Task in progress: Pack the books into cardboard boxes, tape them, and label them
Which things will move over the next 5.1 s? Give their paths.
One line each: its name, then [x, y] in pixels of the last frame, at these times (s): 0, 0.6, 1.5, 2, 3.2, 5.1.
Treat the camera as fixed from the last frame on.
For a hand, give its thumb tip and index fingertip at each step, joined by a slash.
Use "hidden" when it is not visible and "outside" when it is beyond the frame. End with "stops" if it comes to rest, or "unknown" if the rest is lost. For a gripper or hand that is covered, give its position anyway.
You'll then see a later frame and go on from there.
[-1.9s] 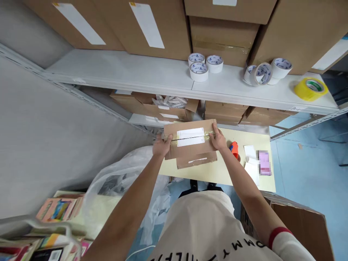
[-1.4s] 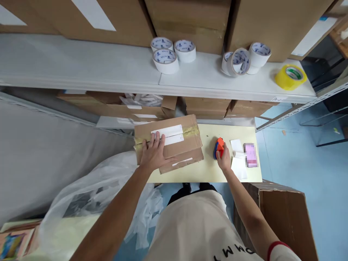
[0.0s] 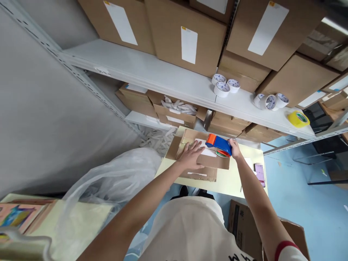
cardboard box with white labels: [201, 154] [200, 154] [202, 153] [202, 152] [204, 149] [209, 160]
blue and orange tape dispenser: [219, 145] [218, 143] [218, 146] [221, 145] [248, 156] [240, 174]
left hand: [203, 166]/[206, 148] [207, 136]/[207, 141] [180, 140]/[178, 138] [196, 161]/[190, 136] [227, 166]/[226, 145] [186, 140]/[188, 136]
right hand: [229, 138]/[230, 146] [225, 138]/[229, 146] [221, 142]/[230, 148] [223, 141]/[229, 148] [247, 152]/[252, 158] [241, 153]/[235, 152]

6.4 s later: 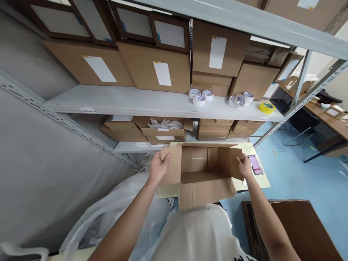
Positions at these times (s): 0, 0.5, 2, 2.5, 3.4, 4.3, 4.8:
cardboard box with white labels: [203, 170] [203, 160] [215, 159] [218, 156] [219, 157] [216, 161] [213, 163]
plastic-wrapped books: [176, 155] [176, 155] [176, 155] [174, 153] [170, 152] [217, 150] [217, 160]
left hand: [169, 155]/[167, 153] [185, 169]/[182, 161] [200, 182]/[191, 159] [177, 169]/[172, 163] [158, 160]/[158, 159] [206, 142]/[205, 141] [214, 158]/[211, 155]
right hand: [236, 157]/[235, 155] [229, 166]/[231, 161] [223, 170]/[231, 153] [195, 179]/[191, 169] [195, 180]/[190, 169] [231, 172]/[239, 158] [230, 172]/[237, 158]

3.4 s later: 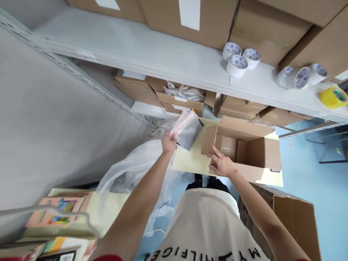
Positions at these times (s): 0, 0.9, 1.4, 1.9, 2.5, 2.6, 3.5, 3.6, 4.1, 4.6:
cardboard box with white labels: [241, 150] [235, 151] [232, 153] [240, 155] [224, 156] [222, 155] [223, 145] [222, 147] [222, 144] [223, 144]
plastic-wrapped books: [186, 130] [243, 144] [237, 153] [221, 151] [221, 151] [221, 151] hidden hidden hidden hidden
left hand: [173, 135]/[172, 133] [232, 132]/[230, 129] [234, 149]/[231, 144] [201, 151]/[193, 153] [198, 155]/[198, 152] [194, 159]/[200, 153] [195, 144]/[193, 135] [194, 146]/[193, 135] [213, 144]/[218, 135] [213, 143]/[217, 137]
right hand: [210, 166]/[206, 154] [247, 166]/[260, 153] [247, 167]/[257, 153] [271, 158]/[270, 150] [247, 161]/[245, 148] [244, 165]/[240, 155] [249, 136]/[255, 125] [252, 139]/[252, 129] [242, 150]/[245, 140] [249, 155]/[249, 155]

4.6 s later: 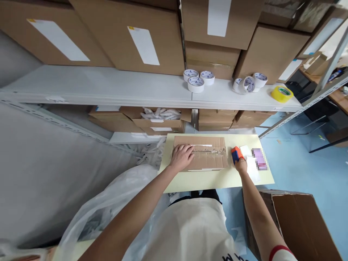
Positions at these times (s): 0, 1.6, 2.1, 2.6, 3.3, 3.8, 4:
cardboard box with white labels: [200, 153] [197, 156] [197, 156] [198, 154] [204, 151] [195, 148] [194, 149]
blue and orange tape dispenser: [237, 155] [222, 147] [221, 147] [219, 146] [237, 148] [226, 145] [224, 146]
left hand: [192, 155]/[195, 148] [168, 145]/[165, 149] [174, 149]/[171, 144] [190, 171]/[185, 143] [191, 170]/[184, 144] [212, 170]/[206, 144] [217, 167]/[211, 143]
right hand: [234, 159]/[235, 159] [221, 142]/[231, 146] [219, 143]/[229, 147] [218, 142]/[228, 146] [237, 143]/[245, 146] [226, 143]/[232, 147] [223, 143]/[229, 148]

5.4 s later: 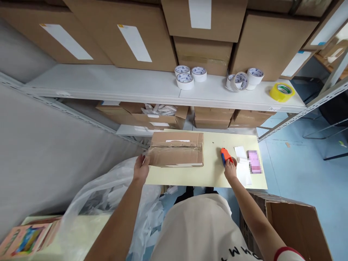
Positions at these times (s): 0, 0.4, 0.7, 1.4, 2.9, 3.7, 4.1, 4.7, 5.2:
cardboard box with white labels: [176, 149] [173, 152] [175, 163] [180, 157] [206, 156] [202, 150] [195, 148] [190, 153] [188, 155]
blue and orange tape dispenser: [227, 157] [225, 161] [225, 161] [225, 161] [218, 182] [212, 180] [216, 146] [205, 204] [219, 163]
left hand: [150, 154]/[144, 151] [160, 162]/[157, 155] [155, 156]/[157, 152] [164, 152]/[160, 145] [209, 151]/[205, 151] [194, 167]/[202, 160] [204, 143]/[204, 132] [206, 142]/[205, 130] [186, 145]/[172, 133]
right hand: [226, 169]/[225, 158] [193, 162]/[203, 144] [199, 156]/[204, 146] [203, 158]/[210, 149] [221, 181]/[213, 192] [216, 176]/[207, 183] [217, 148]/[217, 145] [209, 211]/[209, 189] [218, 171]/[218, 161]

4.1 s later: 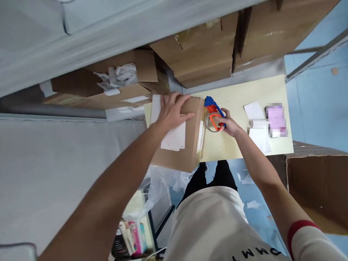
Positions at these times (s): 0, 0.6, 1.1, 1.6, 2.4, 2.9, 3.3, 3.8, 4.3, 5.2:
cardboard box with white labels: [177, 132] [178, 132] [178, 134] [174, 135] [176, 127] [176, 123] [170, 126] [166, 125] [166, 125] [155, 136]
blue and orange tape dispenser: [214, 115] [213, 181] [221, 139] [223, 157] [210, 127] [212, 175] [207, 163] [215, 125] [225, 155] [197, 168]
left hand: [193, 116]/[189, 96] [194, 113]/[189, 93] [166, 126]/[141, 111] [176, 134]/[164, 110] [177, 145]/[157, 124] [179, 141]/[161, 121] [180, 148]/[162, 128] [189, 146]/[180, 125] [190, 146]/[179, 124] [169, 160]/[168, 149]
right hand: [215, 118]/[217, 110] [217, 188]/[216, 164] [221, 149]/[221, 133] [226, 166]/[220, 147] [213, 134]/[211, 121] [216, 179]/[212, 159] [209, 170]/[212, 150] [222, 134]/[216, 122] [231, 160]/[222, 143] [210, 174]/[201, 150]

